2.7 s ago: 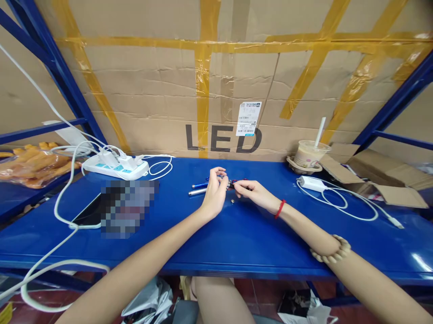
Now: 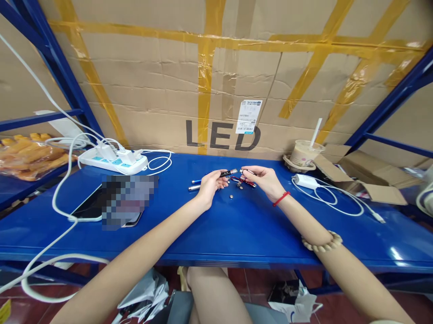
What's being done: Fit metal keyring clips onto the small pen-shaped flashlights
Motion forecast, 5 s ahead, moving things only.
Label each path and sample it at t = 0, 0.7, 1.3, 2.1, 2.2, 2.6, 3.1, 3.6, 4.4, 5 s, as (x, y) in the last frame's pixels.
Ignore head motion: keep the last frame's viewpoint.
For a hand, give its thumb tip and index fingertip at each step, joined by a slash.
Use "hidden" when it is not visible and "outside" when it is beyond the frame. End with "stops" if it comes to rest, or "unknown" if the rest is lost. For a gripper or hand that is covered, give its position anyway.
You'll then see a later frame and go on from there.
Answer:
black pen flashlight: (227, 173) (233, 176) (230, 181) (229, 184) (230, 184) (231, 184) (229, 181) (235, 189) (242, 184) (239, 186)
left hand: (221, 172)/(227, 171) (229, 174)/(233, 173) (240, 185)/(241, 178) (240, 186)/(242, 183) (240, 186)/(243, 183) (238, 186)/(242, 183) (235, 182)/(240, 179) (240, 190)/(242, 186) (219, 167)/(220, 166) (217, 168)/(221, 169)
right hand: (243, 172)/(240, 168) (244, 176)/(241, 173) (241, 178)/(242, 180) (240, 184)/(244, 182) (240, 184)/(244, 182) (239, 186)/(242, 188) (239, 179)/(234, 176) (236, 179)/(228, 190) (233, 182)/(232, 193) (231, 183)/(233, 193)

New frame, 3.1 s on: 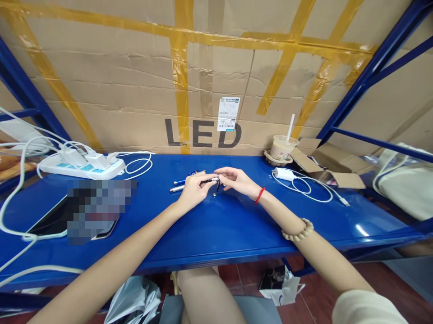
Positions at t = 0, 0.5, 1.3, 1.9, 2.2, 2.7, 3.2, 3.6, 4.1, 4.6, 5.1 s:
black pen flashlight: (209, 180) (216, 187) (222, 182) stops
left hand: (215, 180)/(220, 177) (220, 189)/(222, 184) (198, 167)/(199, 165) (196, 168)/(201, 168) stops
right hand: (218, 178)/(214, 174) (215, 178)/(209, 189) (213, 181)/(214, 191) (211, 182)/(214, 192) stops

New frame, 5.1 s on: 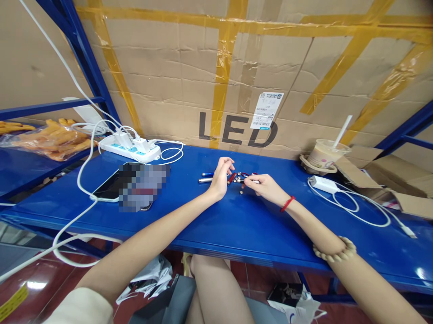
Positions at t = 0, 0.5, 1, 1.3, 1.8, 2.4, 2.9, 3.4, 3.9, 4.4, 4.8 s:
black pen flashlight: (252, 182) (252, 181) (253, 180) (258, 178) (263, 173) hidden hidden hidden hidden hidden hidden
silver pen flashlight: (207, 181) (207, 181) (207, 181) (207, 181) (212, 178) (218, 174) (215, 169) (222, 157) (230, 165) (237, 172) (224, 156)
left hand: (228, 161)/(233, 164) (227, 161)/(233, 164) (225, 161)/(230, 163) (228, 163)/(230, 166) (212, 163)/(212, 161) (221, 174)/(215, 172) (218, 168)/(218, 169) (226, 160)/(229, 157) (233, 169)/(237, 166) (240, 175)/(243, 173) (229, 157)/(230, 155)
right hand: (243, 179)/(242, 190) (243, 178)/(242, 189) (244, 178)/(245, 189) (253, 168)/(252, 185) (266, 172)/(260, 173) (258, 172)/(251, 168) (245, 182)/(240, 176) (239, 184)/(234, 179) (238, 186)/(239, 185) (248, 172)/(244, 172) (261, 164)/(255, 158)

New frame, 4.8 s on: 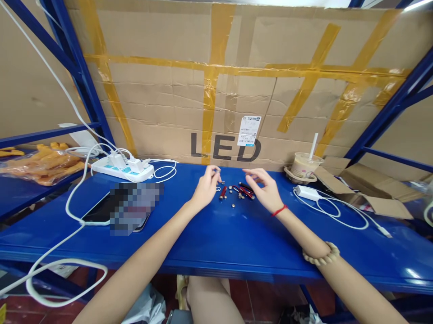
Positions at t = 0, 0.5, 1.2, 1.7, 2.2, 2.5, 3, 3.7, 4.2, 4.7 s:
silver pen flashlight: (214, 173) (195, 166) hidden hidden (209, 179) (216, 184) (218, 186) (228, 186) (222, 182) (219, 182)
left hand: (219, 173)/(220, 171) (196, 160)/(198, 160) (216, 171)/(223, 174) (211, 168)/(218, 173) (210, 170)/(215, 177) (217, 175)/(221, 184) (218, 177)/(223, 185) (230, 180)/(230, 191) (221, 178)/(226, 183) (219, 179)/(224, 181)
right hand: (247, 178)/(242, 173) (239, 195)/(235, 192) (230, 207)/(230, 205) (228, 202)/(223, 188) (230, 193)/(226, 188) (223, 196)/(221, 182) (227, 191)/(223, 187) (235, 186)/(234, 186) (238, 182)/(236, 181) (270, 226)/(254, 212)

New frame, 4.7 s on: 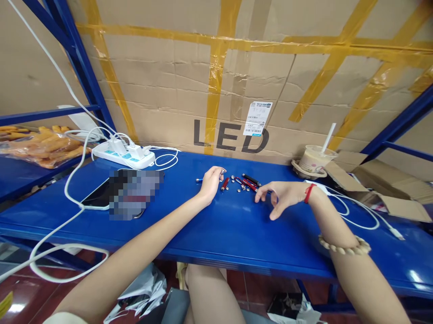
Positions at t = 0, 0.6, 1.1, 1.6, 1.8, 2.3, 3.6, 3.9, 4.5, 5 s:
silver pen flashlight: (221, 172) hidden hidden (236, 176) (236, 176) (234, 181) (235, 184) (234, 184) (231, 178) (234, 185)
left hand: (221, 169)/(226, 172) (226, 168)/(229, 170) (236, 172)/(240, 175) (240, 174)/(242, 177) (239, 175)/(242, 178) (244, 182)/(248, 178) (237, 186)/(246, 183) (236, 185)/(244, 182) (237, 179)/(241, 179) (240, 188)/(245, 185)
right hand: (273, 221)/(256, 205) (257, 206)/(254, 203) (248, 176)/(247, 176) (246, 175)/(242, 173) (244, 178)/(240, 172) (244, 179)/(241, 174) (240, 187)/(245, 190) (238, 185)/(242, 189) (242, 179)/(239, 175) (241, 187)/(246, 189)

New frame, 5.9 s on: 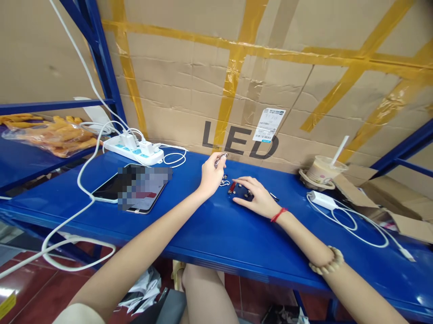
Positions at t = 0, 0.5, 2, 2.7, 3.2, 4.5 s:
silver pen flashlight: (221, 158) (221, 163) (230, 170) (233, 187) hidden (234, 179)
red pen flashlight: (232, 187) (234, 190) (235, 198) (240, 200) stops
metal keyring clip: (225, 183) hidden hidden (250, 181) (247, 184) (245, 184)
left hand: (225, 157)/(227, 157) (226, 159)/(231, 161) (235, 167)/(238, 171) (238, 187)/(240, 189) unknown
right hand: (235, 198)/(231, 182) (233, 193)/(229, 188) (235, 193)/(233, 193) (250, 177)/(247, 172) (247, 180)/(245, 171) (246, 182)/(242, 176)

